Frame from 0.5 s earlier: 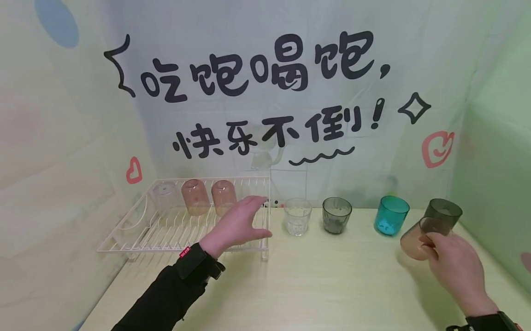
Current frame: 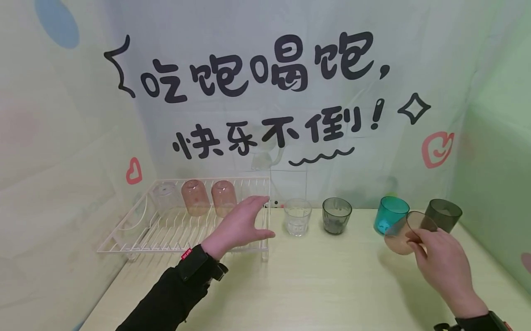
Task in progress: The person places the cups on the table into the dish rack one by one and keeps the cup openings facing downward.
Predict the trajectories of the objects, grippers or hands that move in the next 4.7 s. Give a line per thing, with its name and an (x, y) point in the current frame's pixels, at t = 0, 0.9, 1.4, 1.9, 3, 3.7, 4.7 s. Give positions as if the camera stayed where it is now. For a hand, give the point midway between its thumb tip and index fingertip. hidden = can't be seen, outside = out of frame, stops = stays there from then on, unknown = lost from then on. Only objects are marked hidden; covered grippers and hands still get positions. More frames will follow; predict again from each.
translucent pink cup: (407, 233) (372, 223) (360, 220) (347, 216) (328, 214) (322, 216) (318, 219)
left hand: (268, 214) (272, 213) (276, 213) (281, 212) (290, 213) (299, 215) (299, 213)
right hand: (399, 238) (371, 232) (360, 230) (351, 227) (338, 226) (332, 228) (327, 232)

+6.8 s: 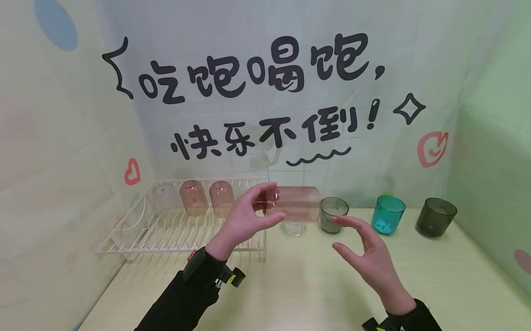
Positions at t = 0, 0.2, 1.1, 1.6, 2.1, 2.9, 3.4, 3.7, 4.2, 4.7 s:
translucent pink cup: (292, 204) (288, 202) (273, 194) (266, 190) (259, 188) (250, 186) (249, 188) (250, 190) (252, 194) (252, 197)
left hand: (277, 199) (273, 197) (260, 189) (254, 186) (248, 183) (242, 181) (242, 184) (242, 187) (243, 192) (251, 194)
right hand: (330, 229) (331, 229) (337, 231) (342, 235) (347, 238) (356, 242) (363, 243) (367, 245) (375, 247) (379, 248)

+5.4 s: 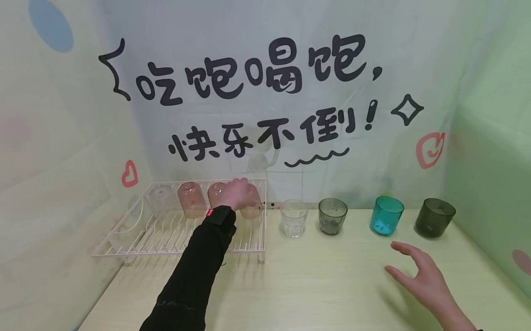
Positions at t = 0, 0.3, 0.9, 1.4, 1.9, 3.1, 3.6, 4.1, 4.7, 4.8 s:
left hand: (252, 201) (253, 194) (250, 185) (245, 183) (243, 184) (249, 200) (246, 205) (242, 215) (240, 224) (240, 225)
right hand: (380, 251) (380, 252) (381, 251) (382, 246) (384, 243) (397, 233) (405, 227) (411, 225) (417, 224) (418, 224)

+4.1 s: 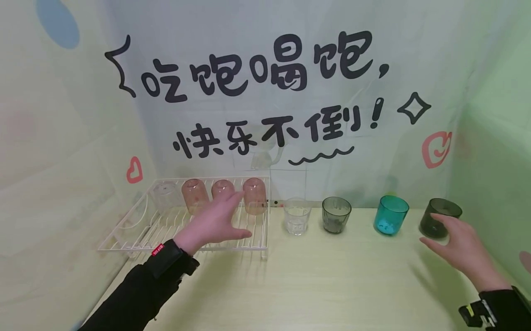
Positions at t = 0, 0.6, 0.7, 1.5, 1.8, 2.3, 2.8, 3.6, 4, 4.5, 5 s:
left hand: (246, 212) (244, 221) (244, 223) (247, 227) (247, 229) (248, 231) (249, 233) (251, 230) (254, 226) (255, 222) (253, 216)
right hand: (416, 225) (422, 224) (423, 224) (425, 221) (425, 220) (424, 217) (425, 220) (433, 224) (433, 222) (432, 226) (429, 222)

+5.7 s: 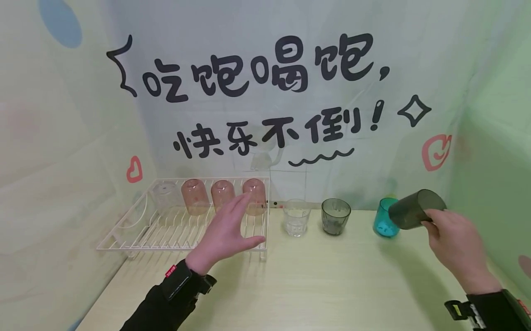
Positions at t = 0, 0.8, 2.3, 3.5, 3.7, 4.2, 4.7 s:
tall dark gray cup: (416, 210) (391, 204) (344, 209) (320, 213) (319, 215) (316, 217) (314, 220)
left hand: (255, 213) (262, 210) (283, 215) (296, 212) stops
right hand: (414, 220) (392, 217) (352, 222) (331, 229) (330, 230) (328, 232) (325, 232)

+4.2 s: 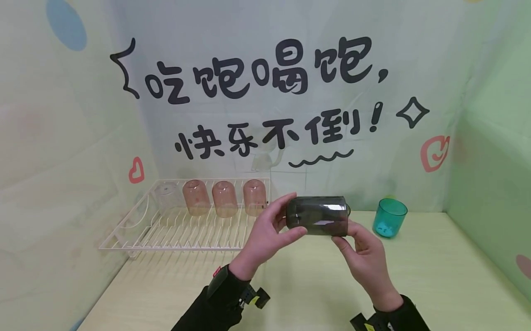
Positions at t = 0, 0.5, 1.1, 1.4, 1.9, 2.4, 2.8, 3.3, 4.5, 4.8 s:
tall dark gray cup: (316, 216) (314, 220) (311, 222) (306, 222) (295, 222) (282, 221) (274, 221) (263, 219) (237, 216) (228, 215)
left hand: (295, 210) (294, 213) (292, 216) (286, 216) (277, 216) (265, 215) (258, 215) (248, 214) (224, 211) (216, 209)
right hand: (328, 231) (325, 232) (329, 231) (330, 230) (337, 230) (343, 230) (350, 232) (356, 232) (370, 234) (373, 234)

